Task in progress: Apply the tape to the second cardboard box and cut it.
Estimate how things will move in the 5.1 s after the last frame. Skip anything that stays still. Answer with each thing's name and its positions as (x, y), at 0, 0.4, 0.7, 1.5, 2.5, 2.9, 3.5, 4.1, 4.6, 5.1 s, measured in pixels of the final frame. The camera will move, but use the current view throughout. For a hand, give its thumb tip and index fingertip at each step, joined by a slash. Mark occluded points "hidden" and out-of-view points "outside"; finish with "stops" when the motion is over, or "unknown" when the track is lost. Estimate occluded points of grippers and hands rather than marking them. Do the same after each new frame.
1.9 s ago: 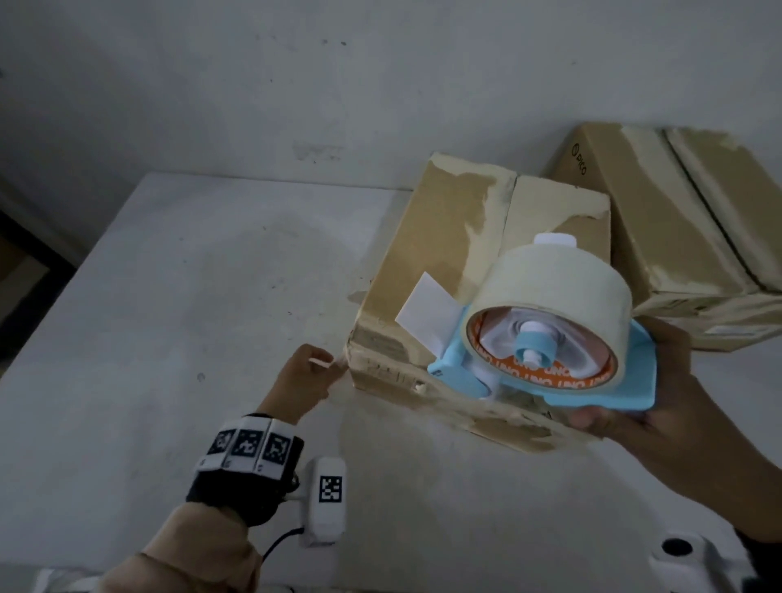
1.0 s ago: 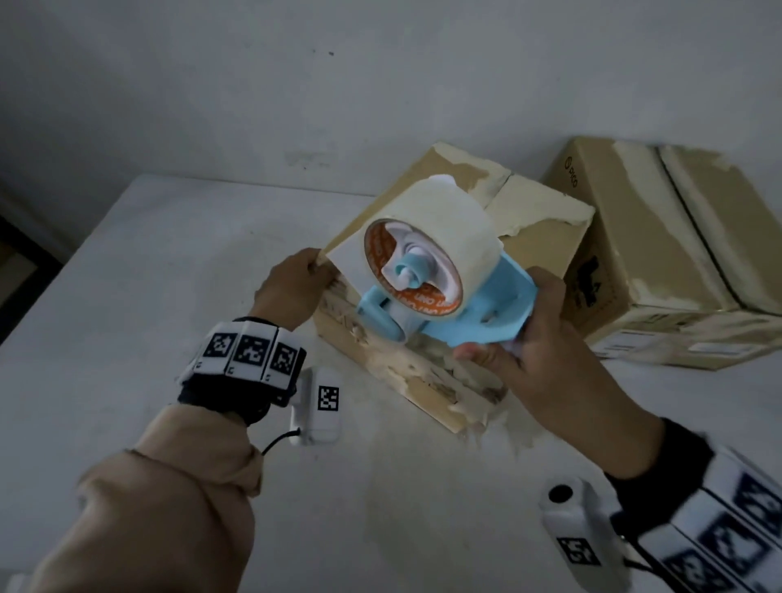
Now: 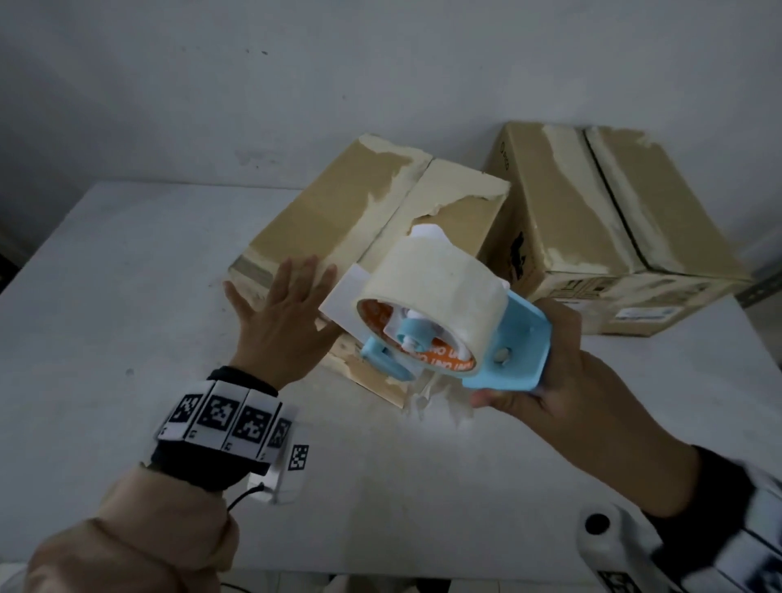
blue tape dispenser with tape roll: (437, 322) (538, 363) (523, 367) (485, 386) (464, 366) stops
cardboard box with torn top: (370, 245) (384, 262) (385, 262) (378, 263) (370, 257) (357, 248) (354, 234) stops
left hand: (353, 308)/(333, 258) (358, 307)/(334, 260) (381, 331)/(334, 262) (378, 326)/(334, 261) (328, 271)/(313, 241) (266, 240)/(268, 247) (340, 285)/(332, 280) (323, 316)/(319, 278) (381, 317)/(366, 284) (432, 324)/(420, 284)
right hand: (492, 401)/(508, 310) (570, 457)/(605, 360) (544, 456)/(576, 378) (521, 438)/(528, 386) (399, 314)/(458, 268) (440, 292)/(458, 256) (338, 290)/(372, 283) (390, 332)/(404, 286) (431, 325)/(433, 276) (458, 319)/(456, 308)

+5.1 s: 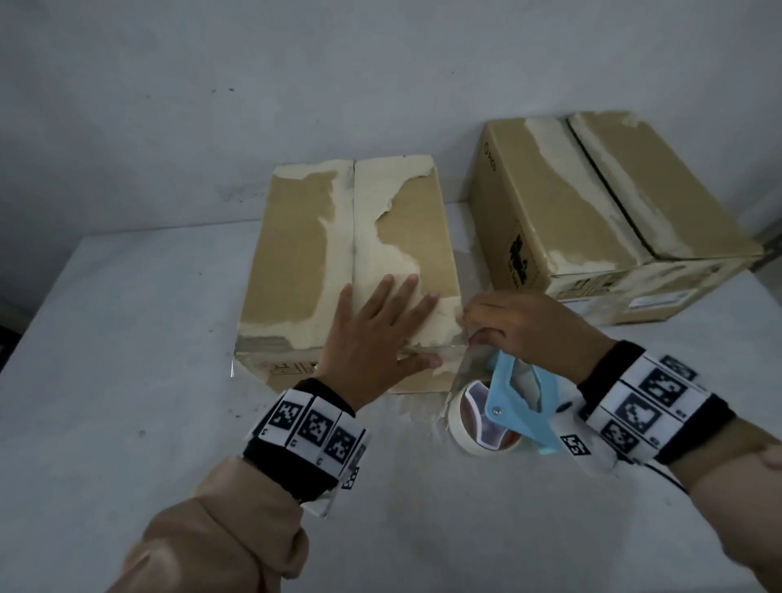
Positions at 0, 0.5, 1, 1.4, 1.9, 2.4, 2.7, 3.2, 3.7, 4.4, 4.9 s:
cardboard box with torn top: (353, 267) (353, 267) (353, 267) (344, 268) (335, 271) (328, 269) stops
left hand: (444, 350)/(425, 306) (440, 360)/(423, 307) (319, 358)/(307, 278) (332, 366)/(310, 328) (262, 367)/(280, 308) (287, 378)/(287, 312) (296, 381)/(290, 320) (315, 398)/(291, 317) (299, 367)/(293, 325) (311, 371)/(308, 319) (349, 327)/(316, 276)
right hand: (469, 341)/(466, 328) (468, 322)/(463, 317) (478, 299)/(457, 296) (384, 314)/(400, 272) (313, 367)/(317, 323) (287, 376)/(306, 327) (307, 383)/(306, 321) (291, 386)/(308, 327) (304, 390)/(316, 332) (367, 327)/(366, 290) (397, 295)/(421, 262)

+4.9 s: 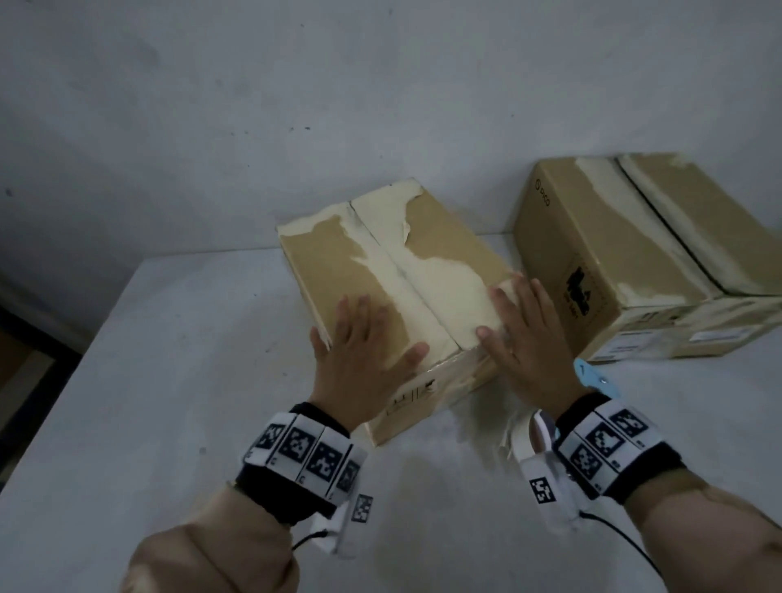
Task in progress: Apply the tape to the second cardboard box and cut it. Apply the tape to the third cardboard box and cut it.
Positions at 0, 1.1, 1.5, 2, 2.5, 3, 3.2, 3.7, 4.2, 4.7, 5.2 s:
blue tape dispenser with tape roll: (542, 428) (577, 429) (593, 436) (676, 297) (585, 152) (496, 126) (493, 114) (505, 127) (487, 156) (447, 163) (357, 194)
cardboard box with torn top: (403, 297) (420, 297) (420, 297) (411, 293) (427, 355) (432, 390) (429, 364) stops
left hand: (429, 352)/(388, 301) (447, 337)/(390, 290) (443, 334)/(389, 290) (432, 326)/(388, 276) (446, 431)/(406, 344) (384, 392)/(384, 419) (355, 263)/(370, 278) (395, 202)/(409, 217) (382, 234)/(394, 240) (332, 249)/(339, 262) (299, 265)/(301, 274)
right hand: (477, 322)/(487, 291) (585, 473)/(615, 415) (624, 470)/(629, 425) (681, 348)/(673, 314) (571, 216)/(631, 184) (518, 207)/(559, 147) (512, 191)/(551, 131) (511, 178)/(509, 161) (507, 208)/(506, 155) (492, 209)/(492, 124) (403, 237)/(396, 174)

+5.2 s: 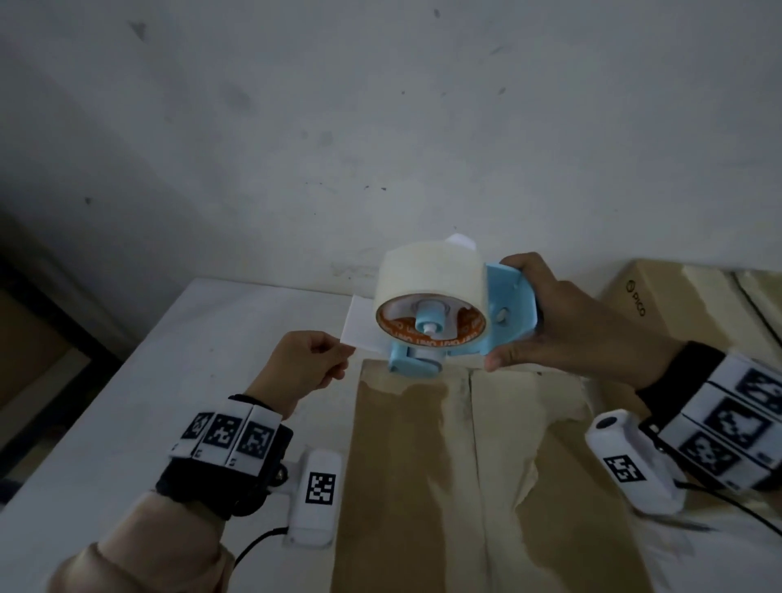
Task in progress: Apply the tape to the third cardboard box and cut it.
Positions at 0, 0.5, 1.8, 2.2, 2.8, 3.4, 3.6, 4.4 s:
blue tape dispenser with tape roll: (440, 306) (426, 315) (435, 309) (440, 293) (447, 298) (501, 313) (608, 357) (668, 398)
cardboard box with torn top: (477, 489) (477, 489) (485, 491) (420, 481) (408, 500) (408, 500) (408, 500) (419, 508)
left hand: (349, 344)/(350, 355) (343, 352)/(345, 363) (389, 407)/(390, 386) (377, 363)/(380, 346) (392, 368)/(384, 322) (410, 378)/(386, 320) (408, 378)/(391, 321) (609, 533)/(557, 401)
right hand: (486, 367)/(488, 282) (464, 369)/(469, 285) (469, 365)/(476, 287) (475, 350)/(491, 281) (479, 357)/(499, 289) (527, 380)/(544, 312) (641, 424)/(641, 351) (708, 485)/(710, 409)

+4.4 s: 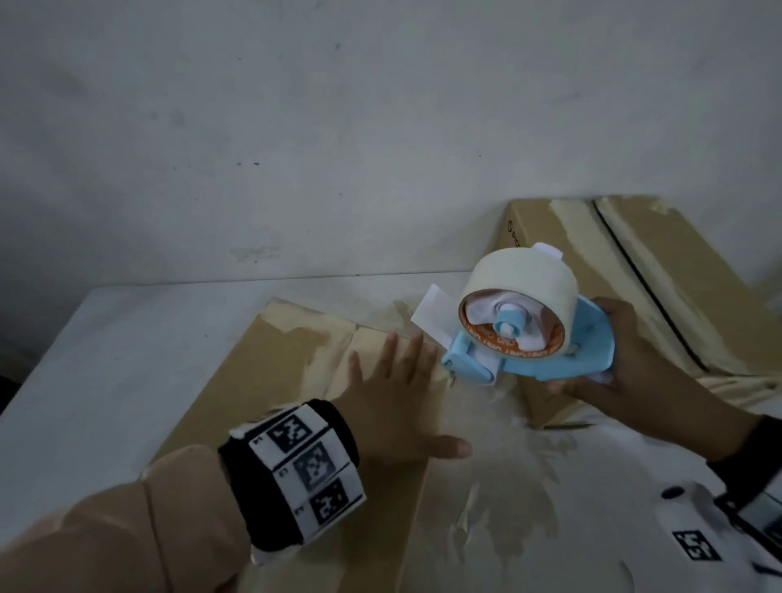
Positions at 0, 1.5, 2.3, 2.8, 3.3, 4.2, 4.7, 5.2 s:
blue tape dispenser with tape roll: (519, 318) (468, 373) (481, 351) (521, 437) (458, 396) (451, 397) stops
cardboard box with torn top: (299, 459) (225, 442) (230, 434) (230, 434) (230, 434) (230, 434) (230, 434) (245, 415)
left hand: (470, 442)/(432, 340) (375, 417)/(385, 329) (375, 416)/(384, 325) (369, 408)/(376, 320) (367, 414)/(374, 323) (371, 416)/(380, 328) (373, 380)/(366, 310) (275, 321)/(275, 304)
right hand: (547, 384)/(557, 321) (503, 419)/(507, 386) (479, 422)/(533, 365) (556, 496)/(549, 428) (483, 444)/(490, 384) (355, 356)/(398, 305) (366, 363)/(411, 303) (354, 355)/(388, 299)

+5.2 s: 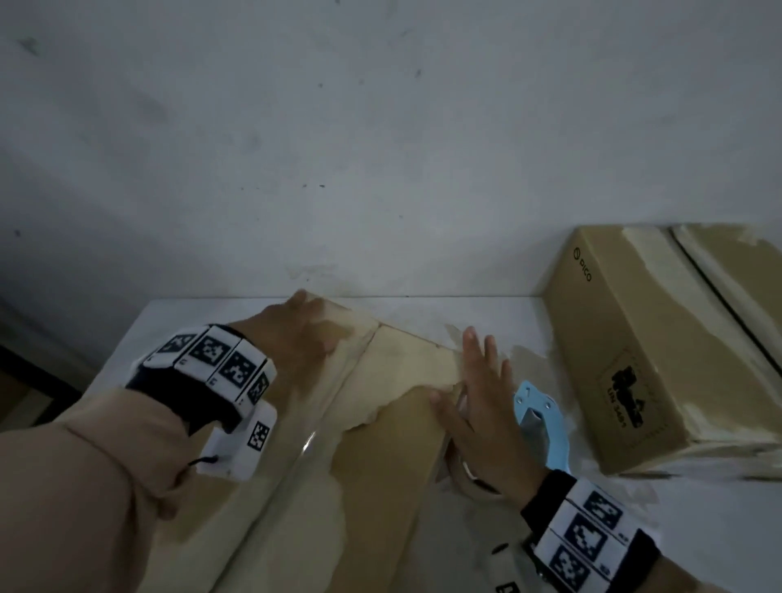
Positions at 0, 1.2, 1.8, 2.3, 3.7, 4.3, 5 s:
cardboard box with torn top: (312, 446) (356, 464) (360, 467) (360, 467) (360, 467) (359, 468) (342, 453)
left hand: (341, 347)/(337, 328) (299, 330)/(307, 332) (272, 332)/(270, 355) (269, 337)/(293, 335) (304, 395)/(319, 345) (341, 463)/(328, 390) (337, 539)/(328, 452)
right hand: (433, 392)/(463, 331) (422, 356)/(433, 338) (439, 349)/(449, 347) (437, 351)/(418, 324) (414, 406)/(401, 344) (369, 380)/(376, 331) (371, 557)/(369, 441)

